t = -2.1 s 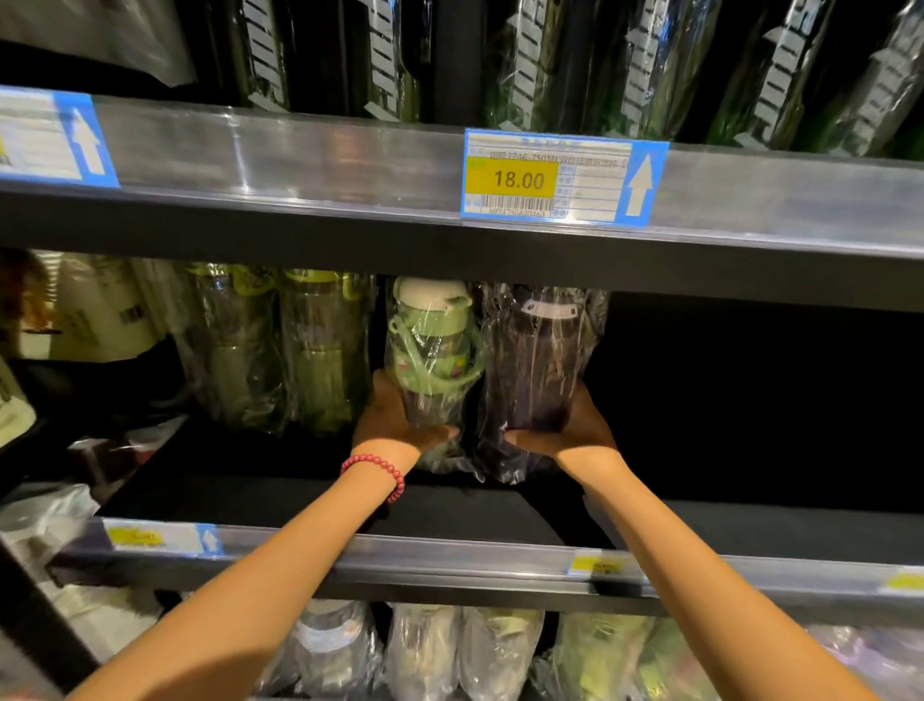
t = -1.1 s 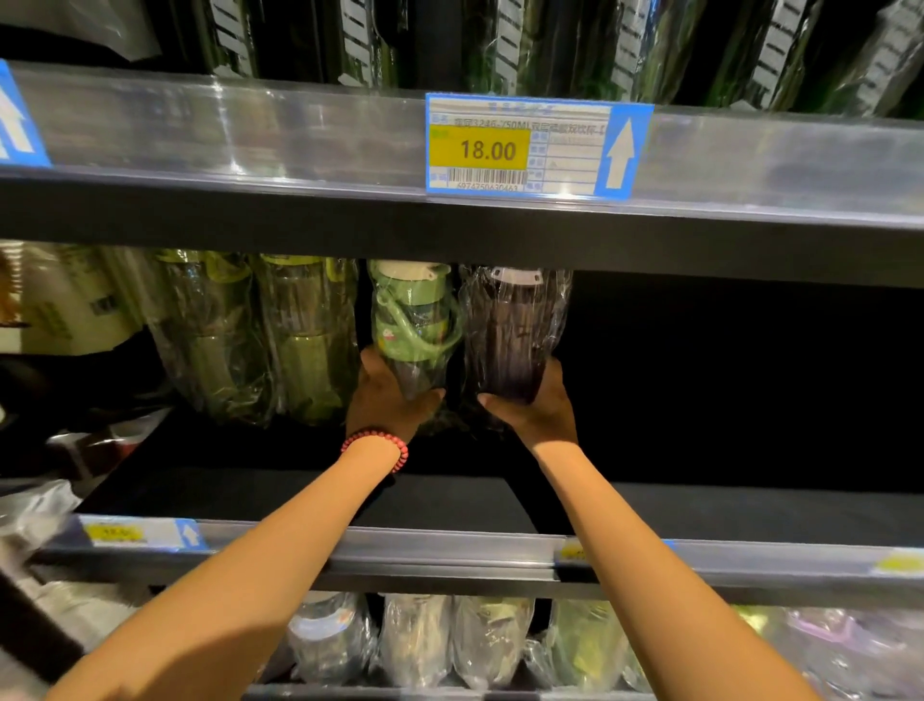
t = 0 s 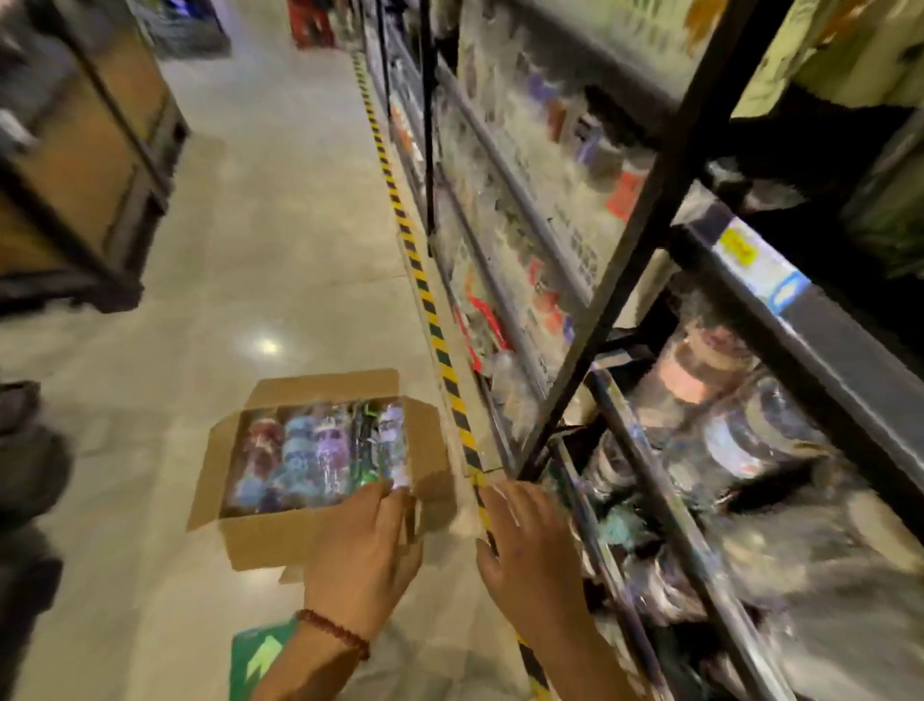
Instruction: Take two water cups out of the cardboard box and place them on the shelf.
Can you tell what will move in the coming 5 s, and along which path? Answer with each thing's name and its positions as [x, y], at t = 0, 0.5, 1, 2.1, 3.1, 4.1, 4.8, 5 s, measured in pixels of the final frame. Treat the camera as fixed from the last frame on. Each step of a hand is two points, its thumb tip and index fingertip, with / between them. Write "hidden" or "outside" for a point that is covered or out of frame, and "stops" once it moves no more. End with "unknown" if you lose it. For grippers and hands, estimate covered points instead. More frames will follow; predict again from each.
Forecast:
light blue bottle with large lettering: [297, 458] [297, 458] [297, 458] [296, 453] [265, 368] [264, 310] [328, 430] [359, 523]
purple bottle with patterned band: [332, 452] [332, 452] [332, 452] [326, 453] [323, 377] [318, 346] [297, 606] outside
left hand: [425, 531]/[408, 495] [234, 475]/[221, 427] [245, 457]/[234, 428] [309, 464]/[284, 464] [283, 384]/[256, 376] [265, 349]/[250, 312] [294, 497]/[316, 419] [309, 609]/[355, 505]
right hand: [479, 554]/[482, 499] [302, 474]/[294, 434] [296, 456]/[298, 427] [305, 462]/[340, 444] [305, 384]/[336, 367] [283, 353]/[360, 323] [271, 589]/[359, 596] outside

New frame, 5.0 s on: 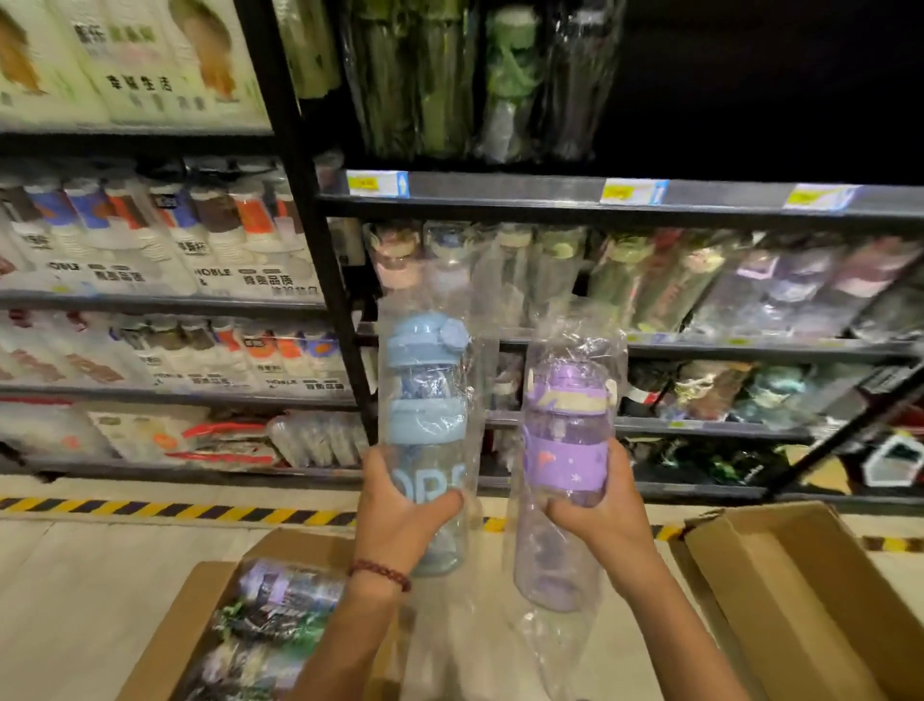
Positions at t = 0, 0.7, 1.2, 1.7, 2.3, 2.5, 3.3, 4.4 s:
light blue bottle with large lettering: [426, 441] [749, 242] [723, 133] [724, 85] [705, 83] [687, 90] [712, 95] [665, 88]
purple bottle with patterned band: [564, 481] [892, 271] [829, 151] [820, 87] [851, 70] [840, 74] [772, 99] [711, 98]
left hand: [469, 488]/[411, 443] [741, 302]/[689, 258] [733, 181]/[674, 162] [719, 122]/[700, 118] [713, 114]/[680, 120] [707, 132]/[657, 137] [726, 145]/[681, 153] [661, 139]/[636, 108]
right hand: [546, 509]/[574, 435] [812, 299]/[841, 250] [787, 166]/[795, 158] [797, 92]/[793, 88] [823, 88]/[842, 93] [797, 103]/[819, 98] [725, 146]/[757, 137] [683, 140]/[715, 119]

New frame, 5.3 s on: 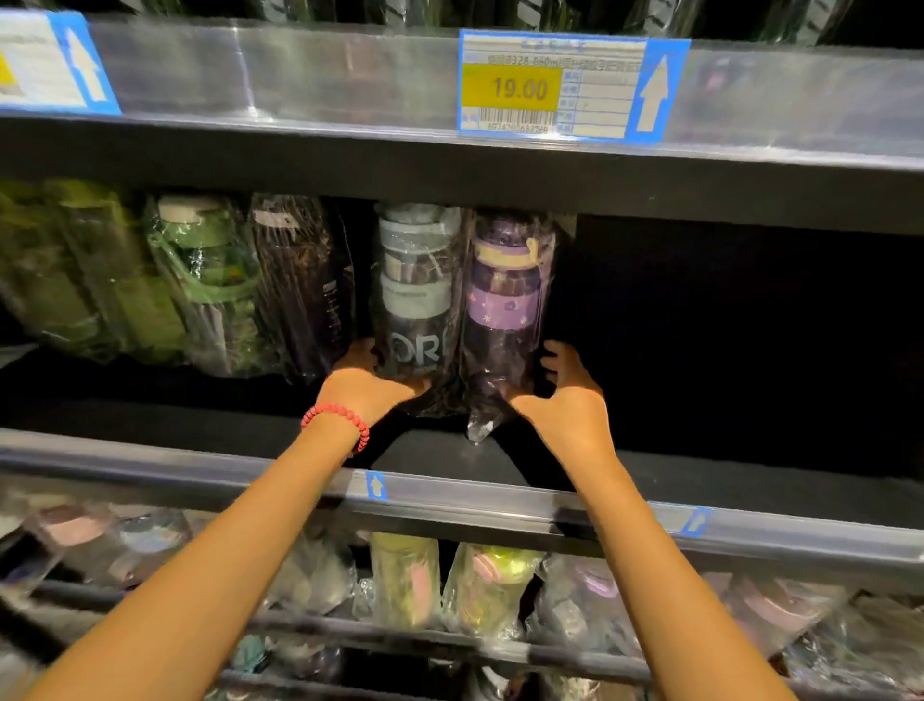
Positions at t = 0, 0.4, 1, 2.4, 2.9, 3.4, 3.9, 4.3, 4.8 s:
left hand: [419, 385]/[374, 361] [326, 670]/[275, 613] outside outside outside outside outside outside outside
right hand: [501, 383]/[535, 343] [383, 637]/[375, 574] outside outside outside outside outside outside outside

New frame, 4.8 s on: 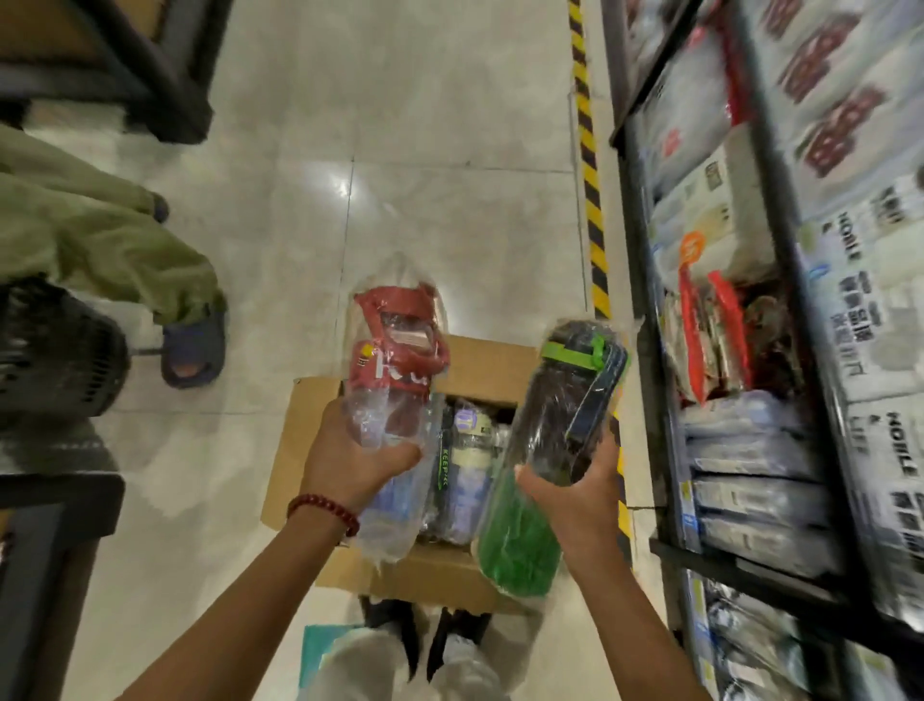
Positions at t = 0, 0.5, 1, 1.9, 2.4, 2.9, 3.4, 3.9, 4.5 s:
clear bottle with red lid: [391, 419] [503, 584] hidden hidden hidden hidden hidden hidden hidden
black and green gradient bottle: [552, 460] outside hidden hidden hidden hidden hidden hidden hidden
left hand: [423, 451]/[374, 403] outside/[477, 578] unknown
right hand: [513, 462]/[598, 416] outside unknown

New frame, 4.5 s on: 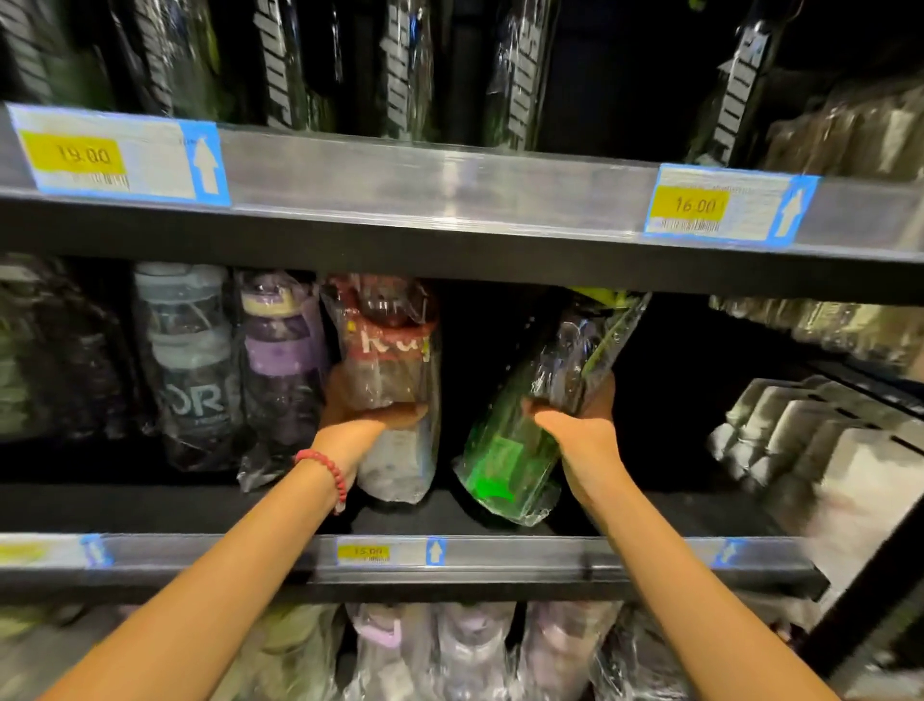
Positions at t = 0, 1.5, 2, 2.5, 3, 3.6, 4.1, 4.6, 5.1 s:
clear bottle with red lid: [390, 387] [398, 367] [391, 357] [387, 350] [387, 350] hidden hidden hidden hidden
black and green gradient bottle: [546, 405] [484, 373] [475, 360] [472, 356] [472, 356] hidden hidden hidden hidden
left hand: [431, 386]/[387, 403] [384, 449]/[364, 435] [415, 417]/[366, 382] [355, 446]/[332, 413] outside unknown
right hand: [515, 411]/[554, 379] [450, 418]/[495, 368] [440, 400]/[489, 356] [461, 399]/[508, 351] outside/[160, 661] unknown

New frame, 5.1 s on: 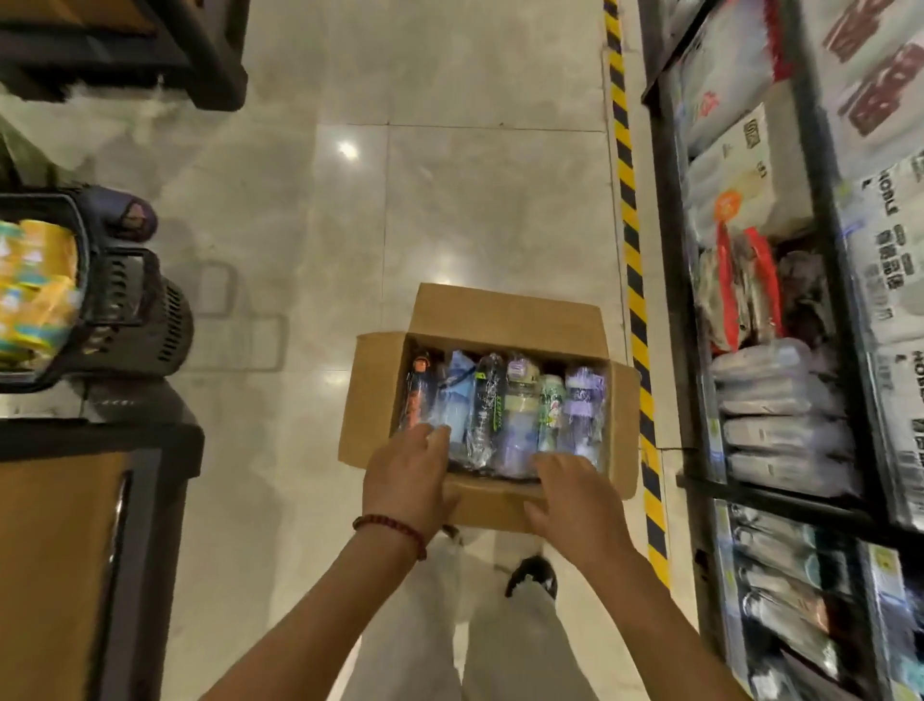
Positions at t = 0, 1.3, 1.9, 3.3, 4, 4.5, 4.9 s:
black KEEP bottle: [485, 412] [485, 405] [483, 416] [557, 329] outside outside outside
clear bottle with cream and purple lid: [518, 418] [518, 409] [520, 418] [686, 411] outside hidden hidden
left hand: [459, 478]/[451, 434] [498, 391]/[486, 395] [498, 407]/[482, 392] [632, 345]/[549, 286] outside outside unknown
right hand: [521, 489]/[524, 455] [502, 407]/[526, 387] [507, 416]/[529, 392] [675, 410]/[711, 351] outside unknown

